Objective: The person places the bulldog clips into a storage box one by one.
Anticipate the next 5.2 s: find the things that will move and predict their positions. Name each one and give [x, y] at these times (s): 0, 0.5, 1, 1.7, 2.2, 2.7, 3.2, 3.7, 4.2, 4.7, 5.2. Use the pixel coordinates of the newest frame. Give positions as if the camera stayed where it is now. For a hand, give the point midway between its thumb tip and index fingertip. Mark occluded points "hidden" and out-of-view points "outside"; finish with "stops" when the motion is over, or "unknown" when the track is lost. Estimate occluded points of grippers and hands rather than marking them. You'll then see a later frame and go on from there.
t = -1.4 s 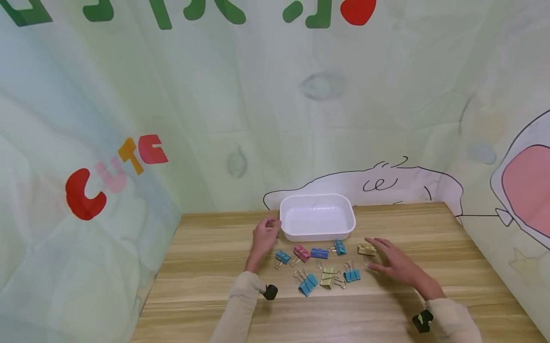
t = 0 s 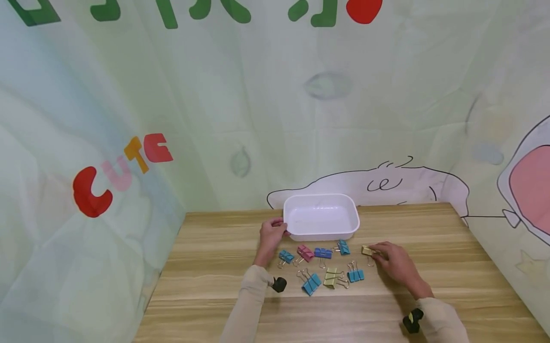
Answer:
yellow bulldog clip: [368, 251] [367, 242] [355, 219] [334, 210] [339, 226] stops
right hand: [359, 250] [359, 240] [347, 219] [325, 210] [324, 206] [327, 207] [330, 219] [334, 242] [335, 262] [338, 266] [337, 272]

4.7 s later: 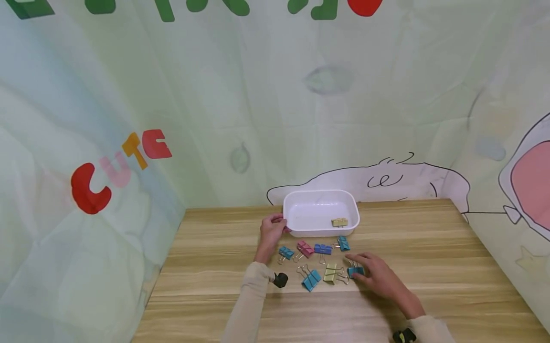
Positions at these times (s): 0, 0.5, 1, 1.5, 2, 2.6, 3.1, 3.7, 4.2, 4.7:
teal bulldog clip: [356, 272] [356, 271] [358, 272] [359, 267] [357, 240] [344, 213] [336, 205] [327, 225] stops
right hand: [337, 263] [337, 268] [342, 269] [342, 264] [340, 239] [328, 215] [321, 208] [319, 207] [319, 224] [314, 249]

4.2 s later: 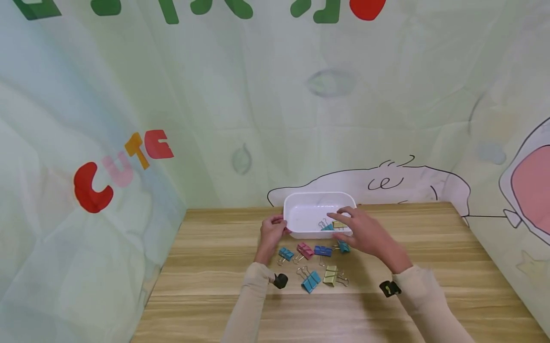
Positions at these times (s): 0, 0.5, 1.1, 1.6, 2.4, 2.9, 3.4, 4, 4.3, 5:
yellow bulldog clip: [330, 274] [330, 274] [330, 274] [330, 275] [332, 260] [329, 238] [322, 221] [315, 211] [313, 210] [313, 222]
right hand: [319, 226] [315, 250] [316, 276] [317, 278] [321, 261] [318, 240] [309, 223] [301, 214] [299, 212] [304, 209]

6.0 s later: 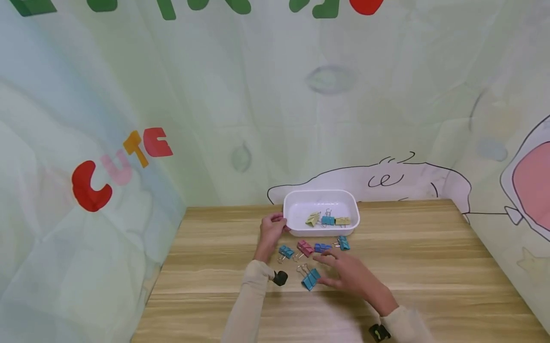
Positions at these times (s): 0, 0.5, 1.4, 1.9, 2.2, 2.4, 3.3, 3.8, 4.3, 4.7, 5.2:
large teal bulldog clip: [311, 279] [312, 279] [309, 280] [310, 281] [313, 271] [315, 263] [308, 218] [305, 212] [301, 223] stops
right hand: [304, 266] [300, 277] [296, 277] [296, 276] [299, 267] [301, 260] [293, 217] [290, 211] [287, 208] [298, 210] [311, 220]

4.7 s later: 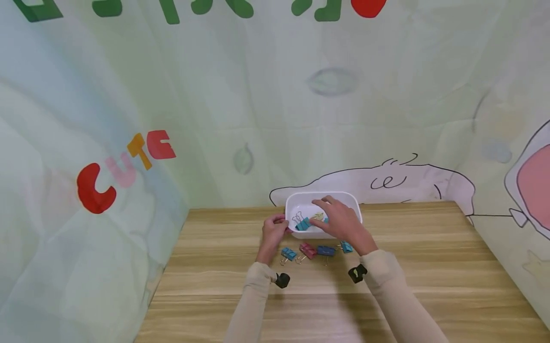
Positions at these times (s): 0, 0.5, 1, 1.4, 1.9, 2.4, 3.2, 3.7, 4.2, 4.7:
small teal bulldog clip: [347, 248] [347, 248] [347, 248] [346, 246] [347, 247] [348, 247] [347, 250] [347, 244] [346, 230] [348, 206]
right hand: [300, 212] [313, 222] [320, 238] [326, 246] [329, 245] [332, 245] [331, 248] [332, 243] [330, 229] [332, 208]

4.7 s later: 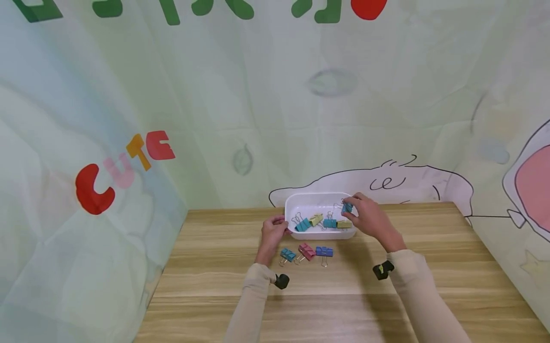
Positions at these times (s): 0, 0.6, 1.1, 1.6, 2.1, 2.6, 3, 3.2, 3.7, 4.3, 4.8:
small teal bulldog clip: [347, 207] [344, 205] [334, 216] stops
dark blue bulldog clip: [324, 252] [324, 252] [324, 252] [324, 252] [324, 252] [324, 251] [325, 253] [325, 254] [324, 255] [324, 246] [328, 231]
right hand: [331, 209] [330, 194] [328, 199] [318, 218] [315, 246] [314, 251] [315, 253] [315, 254] [316, 255] [316, 246] [319, 233]

